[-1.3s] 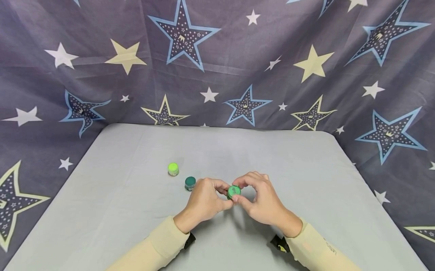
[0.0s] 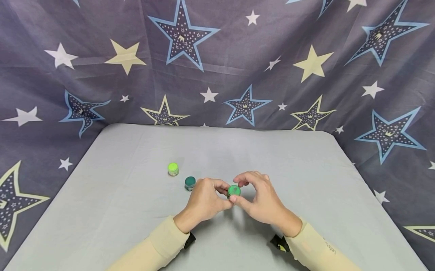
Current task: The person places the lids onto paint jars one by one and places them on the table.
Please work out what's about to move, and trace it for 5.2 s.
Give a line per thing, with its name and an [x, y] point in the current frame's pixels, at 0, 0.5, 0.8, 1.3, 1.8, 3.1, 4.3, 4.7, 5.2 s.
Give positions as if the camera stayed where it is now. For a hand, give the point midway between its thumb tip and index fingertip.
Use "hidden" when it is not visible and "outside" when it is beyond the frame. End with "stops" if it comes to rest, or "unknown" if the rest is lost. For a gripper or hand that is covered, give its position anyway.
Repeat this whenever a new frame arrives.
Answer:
small paint jar with green lid: [234, 193] [235, 192] [234, 192] [234, 192] [234, 192] [234, 192] [232, 190] [226, 186] [221, 184]
left hand: [229, 196] [229, 196] [229, 196] [229, 195] [229, 196] [229, 195] [228, 193] [222, 190] [216, 188]

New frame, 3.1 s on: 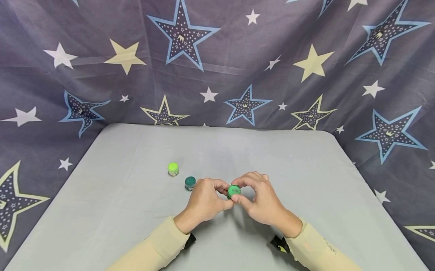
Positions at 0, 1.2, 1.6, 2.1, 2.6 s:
small paint jar with green lid: [234, 192] [232, 190] [226, 186] [221, 184] [219, 184]
left hand: [229, 195] [228, 193] [222, 190] [216, 188] [213, 187]
right hand: [226, 192] [227, 187] [228, 186] [229, 186] [234, 188]

